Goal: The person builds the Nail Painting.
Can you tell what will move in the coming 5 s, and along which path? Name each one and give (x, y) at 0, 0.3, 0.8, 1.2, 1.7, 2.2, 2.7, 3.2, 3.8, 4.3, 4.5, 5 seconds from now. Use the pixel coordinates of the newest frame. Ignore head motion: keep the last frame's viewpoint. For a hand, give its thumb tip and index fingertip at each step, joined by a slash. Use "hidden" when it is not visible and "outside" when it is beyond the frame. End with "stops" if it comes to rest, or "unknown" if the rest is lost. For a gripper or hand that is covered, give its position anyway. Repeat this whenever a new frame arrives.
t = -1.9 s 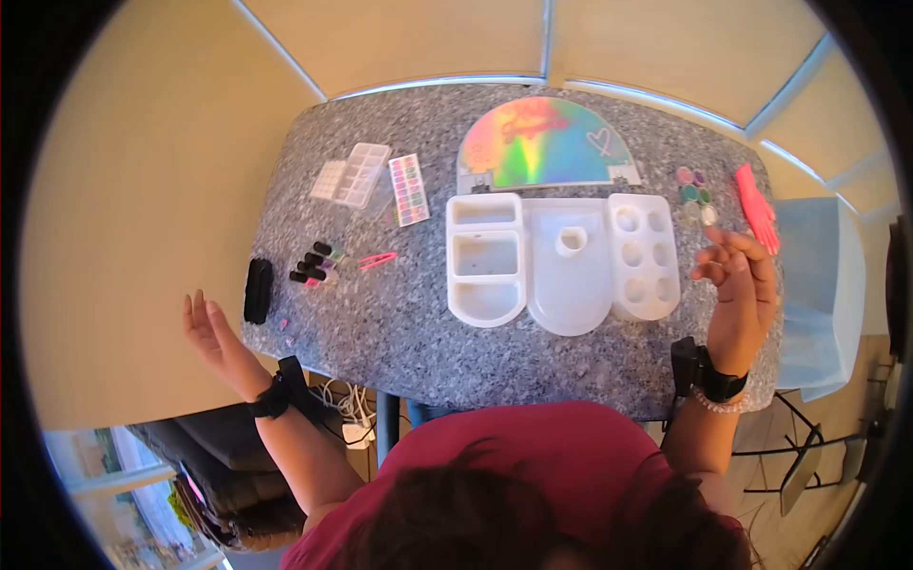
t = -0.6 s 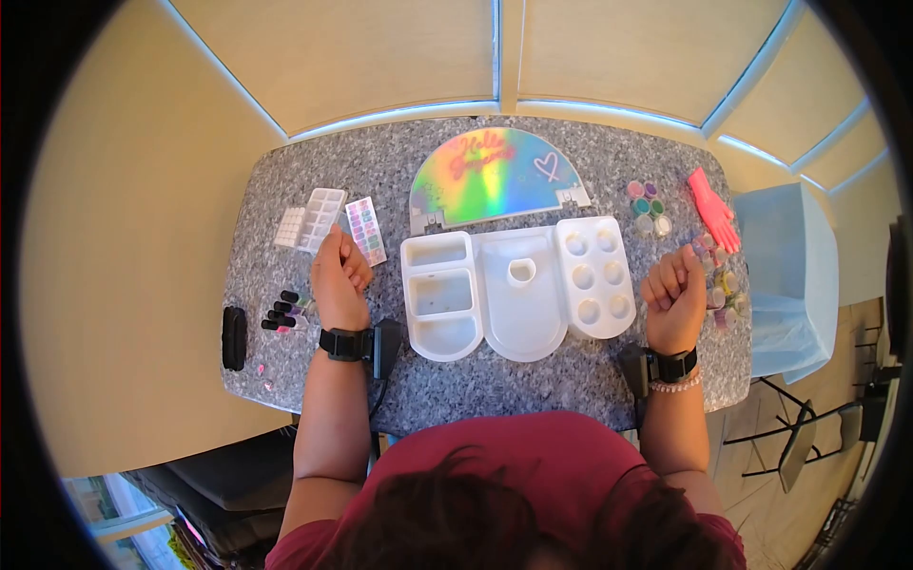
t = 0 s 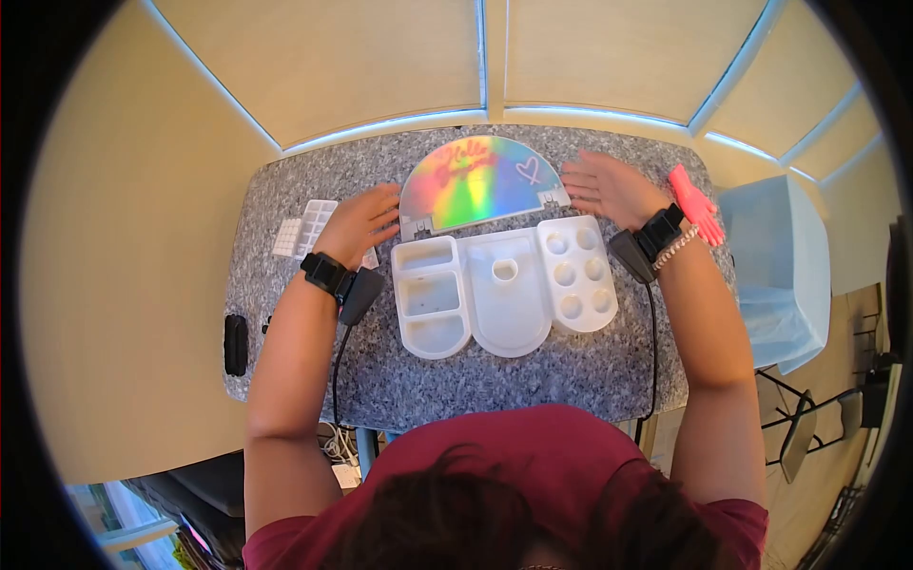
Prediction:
holographic arched back panel: (481, 181) (488, 182) (493, 182) (495, 208) (494, 200) (479, 190) stops
pink glitter jar: hidden hidden hidden hidden hidden (617, 177) (555, 212) (547, 213) stops
purple glitter jar: (629, 189) (629, 189) (629, 189) (629, 189) (629, 189) (629, 189) (629, 189) (629, 181) (572, 200) stops
blue glitter jar: (619, 205) (619, 205) (619, 205) (619, 205) (619, 205) (619, 205) (619, 205) (619, 205) (621, 200) (622, 196) (574, 223) (563, 240)
left hand: (386, 187)/(394, 181) (405, 194)/(407, 183) (389, 212)/(392, 198) (400, 234)/(404, 224) (402, 237)/(406, 227) (399, 239)/(399, 228) (404, 224)/(406, 204) (403, 226)/(408, 206) stops
right hand: (581, 147)/(563, 163) (569, 161)/(559, 164) (590, 187)/(591, 175) (585, 212)/(591, 200) (583, 202)/(583, 190) (605, 181)/(604, 170) (550, 212)/(548, 202) (622, 187)/(625, 174) (573, 208)/(572, 190) (617, 203)/(617, 189) (573, 231)/(569, 213) (586, 219)/(584, 208)

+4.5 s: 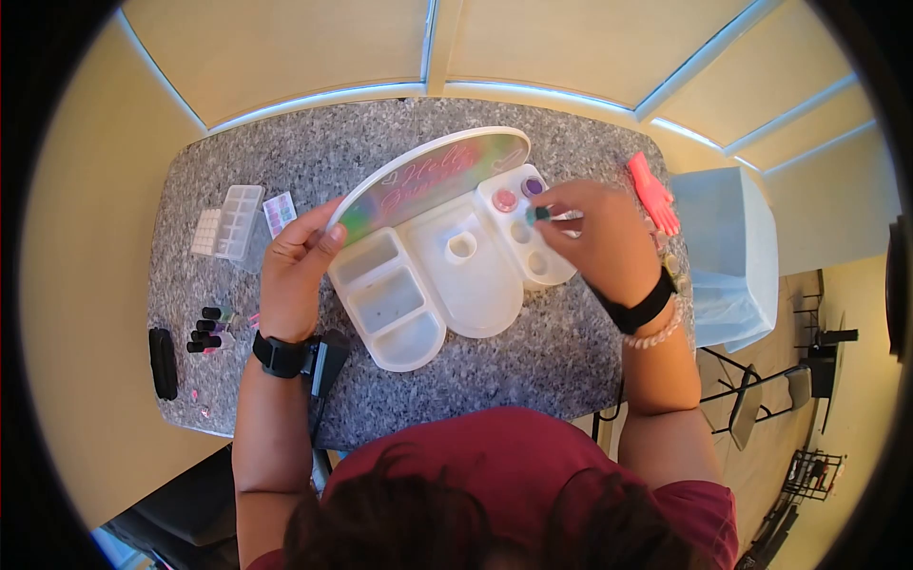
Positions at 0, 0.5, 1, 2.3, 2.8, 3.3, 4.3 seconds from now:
blue glitter jar: (539, 214) (524, 234) stops
green glitter jar: hidden hidden (573, 189) (554, 228) stops
silver glitter jar: hidden hidden hidden (582, 221) (576, 229) (541, 265) (535, 271)
white glitter jar: (604, 212) (604, 212) (604, 212) (604, 212) (604, 212) (604, 212) (571, 249)
right hand: (540, 224)/(536, 203) (550, 208)/(547, 196) (566, 200)/(568, 177) (573, 224)/(561, 199) (580, 236)/(575, 201) (550, 273)/(535, 254) (572, 255)/(571, 239)

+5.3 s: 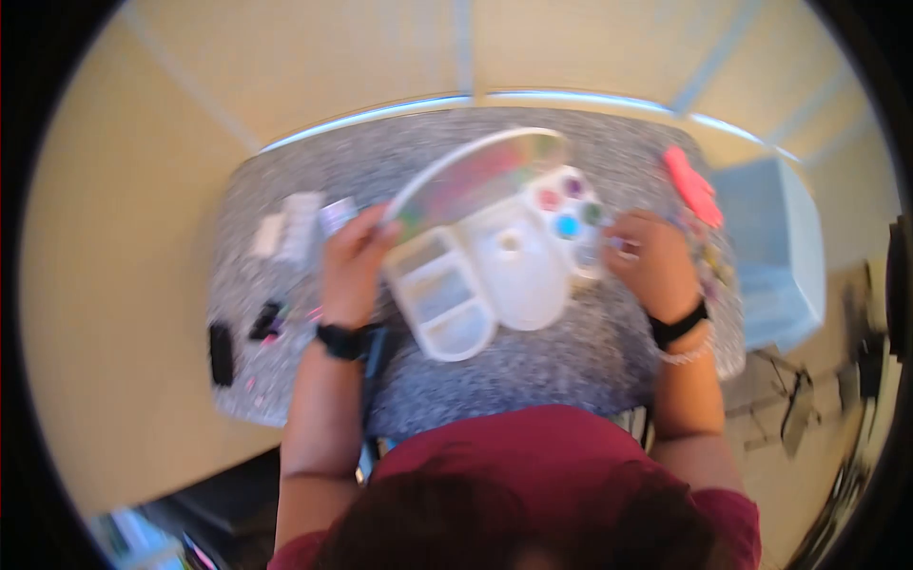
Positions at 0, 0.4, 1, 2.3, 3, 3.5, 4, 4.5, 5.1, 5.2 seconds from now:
holographic arched back panel: (471, 177) (496, 158) stops
white glitter jar: (611, 244) (616, 246) (603, 272) stops
hot pink nail polish bottle: (258, 338) (258, 338) (260, 337) (414, 288) (434, 282) (406, 265) (395, 270) (438, 258) (424, 265) (423, 264)
light pink nail polish bottle: (262, 328) (262, 328) (262, 328) hidden (260, 328) (267, 326) (362, 303) (393, 270) stops
left hand: (394, 223)/(397, 203) (321, 218)/(326, 194) (249, 340)/(236, 332) (256, 320)/(230, 309) (255, 331)/(251, 317) (256, 334)/(241, 320) (360, 307)/(355, 290) (400, 274)/(385, 254) (393, 271)/(400, 247) (394, 269)/(391, 243)
right hand: (616, 245)/(613, 231) (616, 252)/(619, 233) (600, 279)/(606, 258) (600, 280)/(603, 258) (463, 291)/(446, 285) (407, 270)/(414, 270) (411, 290)/(400, 264) (437, 274)/(437, 253) (434, 266)/(428, 258) (435, 266)/(428, 259)

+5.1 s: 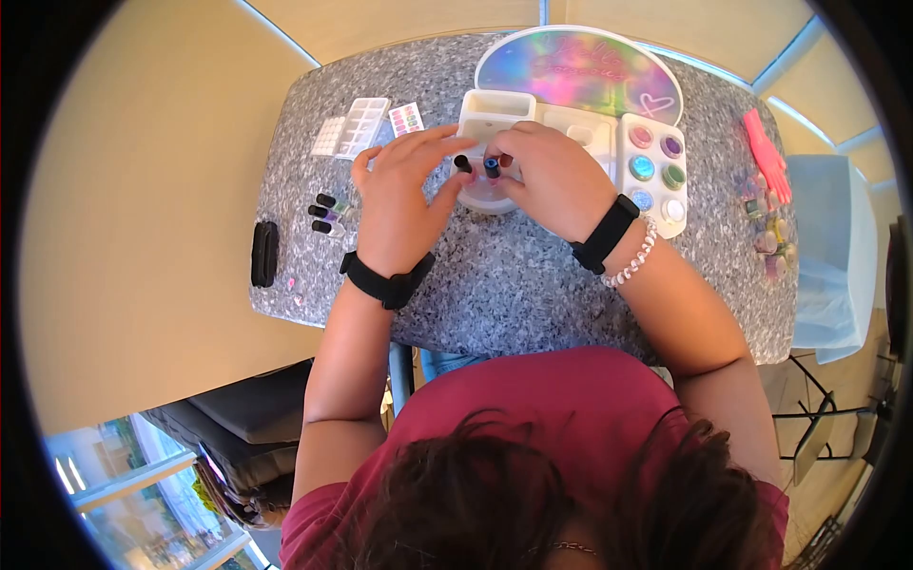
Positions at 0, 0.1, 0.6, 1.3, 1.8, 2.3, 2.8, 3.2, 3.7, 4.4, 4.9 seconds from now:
hot pink nail polish bottle: (492, 170) (491, 168) (486, 167) (478, 170) (469, 168) stops
purple nail polish bottle: (324, 214) (324, 214) (324, 214) (324, 214) (316, 209) (305, 200) (502, 171) (492, 167) (484, 169) stops
green nail polish bottle: (331, 202) (331, 202) (331, 202) (331, 202) (331, 202) (331, 202) (330, 201) (328, 200) (448, 222) (503, 165) (496, 171)
white nail polish bottle: (327, 228) (327, 228) (327, 228) (327, 228) (327, 228) (327, 228) (327, 228) (327, 228) (327, 228) (319, 250) (319, 248)
left hand: (460, 167)/(470, 143) (461, 163)/(461, 137) (452, 166)/(460, 147) (448, 170)/(453, 146) (319, 207)/(298, 197) (301, 197)/(289, 191) (368, 188)/(343, 162) (329, 199)/(317, 188) (446, 230)/(436, 205) (309, 275)/(296, 257) (313, 261)/(302, 255)
right hand: (503, 168)/(498, 160) (504, 168)/(498, 161) (497, 170)/(493, 161) (482, 172)/(492, 165) (467, 177)/(476, 151) (456, 201)/(449, 160) (497, 182)/(501, 166) (499, 177)/(498, 155) (461, 237)/(449, 196) (515, 177)/(523, 158) (503, 180)/(509, 150)

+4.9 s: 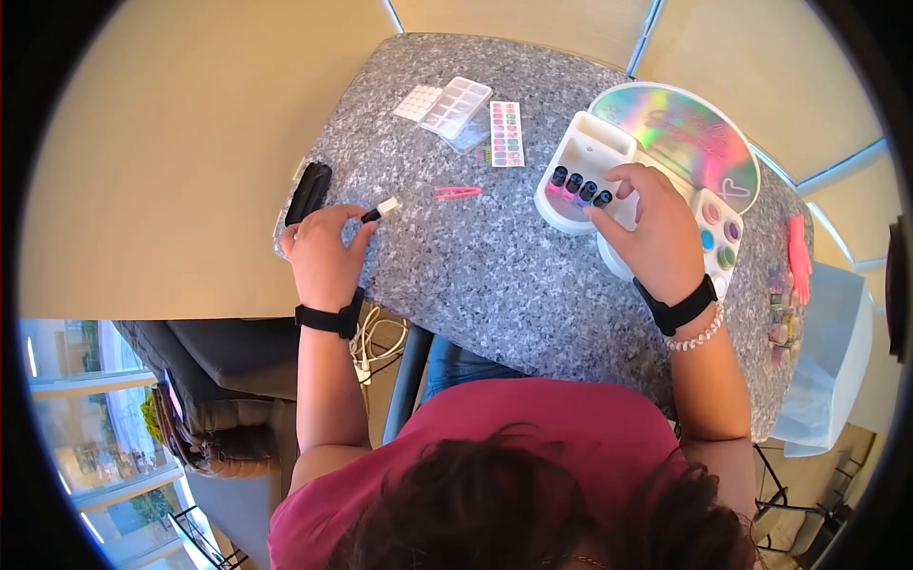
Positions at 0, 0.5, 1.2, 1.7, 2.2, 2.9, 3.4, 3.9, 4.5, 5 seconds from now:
white nail polish bottle: (378, 211) (561, 191) (571, 194) (576, 216) stops
pink tweezers: (458, 191) hidden hidden (463, 191) (598, 221) (597, 224) stops
clear compartment box: (456, 107) (456, 107) (456, 107) (456, 107) (456, 107) (456, 107) (456, 107) (456, 107) (472, 105) (609, 106)
colorful nail sheet: (506, 133) (506, 133) (506, 133) (506, 133) (506, 133) (506, 133) (506, 133) (506, 133) (527, 148) (645, 149)
left hand: (368, 221)/(357, 211) (548, 194)/(554, 178) (567, 197)/(569, 182) (455, 195)/(449, 184) (557, 211)/(553, 176) (552, 240)/(547, 195) (510, 221)/(501, 184) (434, 94)/(425, 73) (483, 86)/(489, 62) (582, 85)/(590, 63)
right hand: (599, 210)/(613, 186) (619, 220)/(632, 200) (644, 233)/(656, 212) (624, 236)/(630, 217) (622, 233)/(626, 223) (624, 234)/(631, 231) (658, 248)/(672, 238) (748, 285)/(749, 284) (750, 304)/(751, 303) (749, 300)/(751, 299)

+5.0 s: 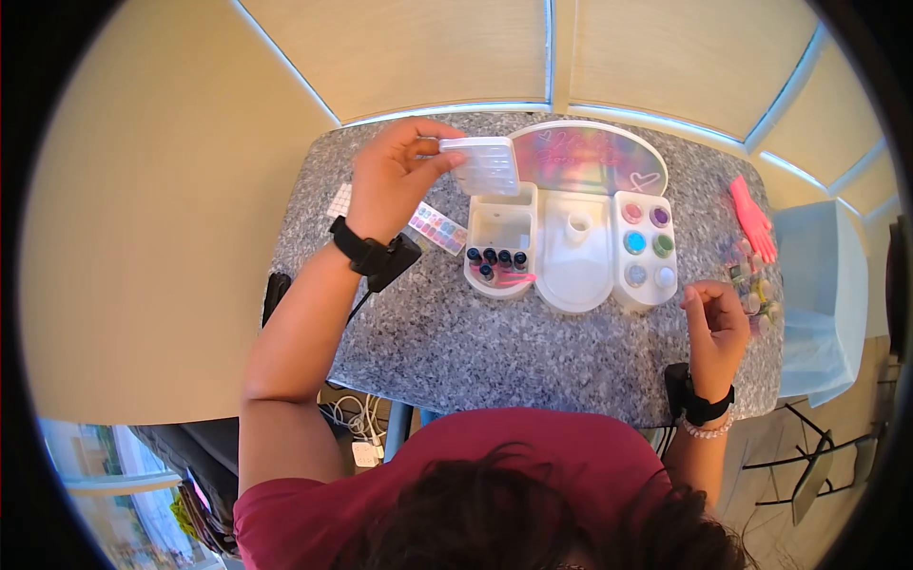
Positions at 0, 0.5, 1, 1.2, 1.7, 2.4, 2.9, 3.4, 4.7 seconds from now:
clear compartment box: (482, 165) (502, 173) (437, 143) (476, 158) (502, 174) (445, 155) (490, 164) (505, 174) (486, 158)
small white press-on nail pack: (341, 201) (341, 201) (341, 201) (341, 201) (341, 201) (341, 201) (341, 201) (341, 201) (491, 178)
left hand: (453, 155)/(455, 132) (478, 161)/(480, 140) (407, 129)/(402, 115) (439, 146)/(435, 125) (479, 162)/(481, 142) (421, 134)/(417, 119) (464, 147)/(464, 124) (481, 164)/(482, 127) (471, 192)/(457, 171)

